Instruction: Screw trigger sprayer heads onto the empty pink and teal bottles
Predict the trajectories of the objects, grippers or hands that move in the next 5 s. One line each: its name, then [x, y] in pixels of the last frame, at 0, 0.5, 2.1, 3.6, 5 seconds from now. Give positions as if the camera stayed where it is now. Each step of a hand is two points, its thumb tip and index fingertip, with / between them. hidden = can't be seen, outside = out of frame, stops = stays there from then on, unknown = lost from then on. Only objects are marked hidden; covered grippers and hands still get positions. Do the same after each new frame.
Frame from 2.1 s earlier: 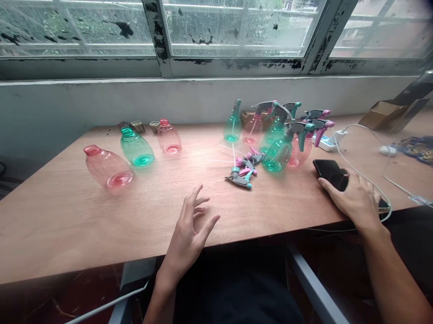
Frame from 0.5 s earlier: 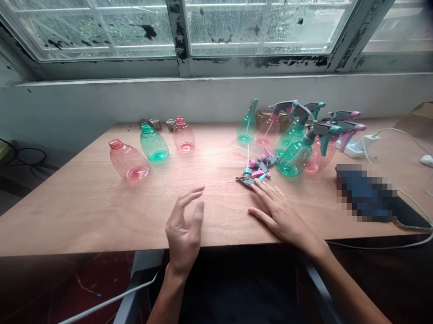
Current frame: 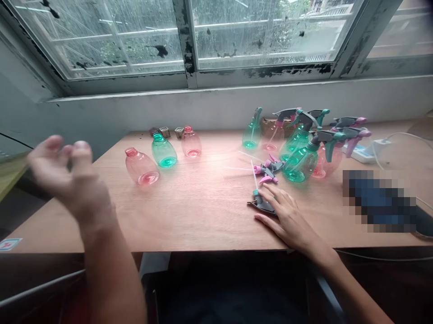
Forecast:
translucent pink bottle: [142, 168] [142, 168] [203, 199] [232, 199] [235, 201]
pink and grey trigger sprayer head: [266, 172] [266, 172] [307, 192] [278, 221] [277, 223]
right hand: [259, 212]/[256, 193] [259, 212]/[256, 192] [300, 200]/[319, 174] [265, 214]/[268, 206] [263, 215]/[264, 214]

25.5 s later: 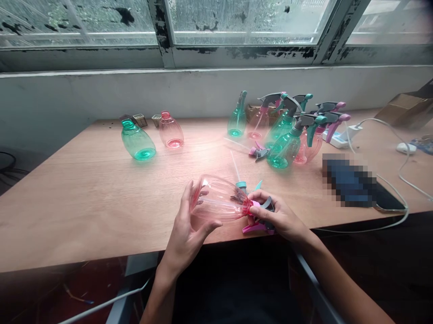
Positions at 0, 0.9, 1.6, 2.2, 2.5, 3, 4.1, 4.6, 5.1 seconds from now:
translucent pink bottle: [218, 199] [221, 201] [224, 195] [226, 192] [223, 197] [223, 197] [223, 198] [226, 196] [228, 195]
left hand: [220, 218]/[194, 179] [224, 220]/[201, 178] [221, 217]/[200, 179] [212, 211]/[205, 184] [217, 217]/[205, 195] [219, 218]/[204, 191] [217, 218]/[204, 191] [222, 222]/[206, 194] [217, 222]/[206, 194]
right hand: [249, 209]/[248, 206] [252, 197]/[251, 202] [254, 194]/[252, 201] [256, 193]/[255, 200] [253, 196]/[252, 202] [253, 198]/[250, 202] [254, 196]/[250, 203] [256, 191]/[250, 201] [260, 188]/[251, 198]

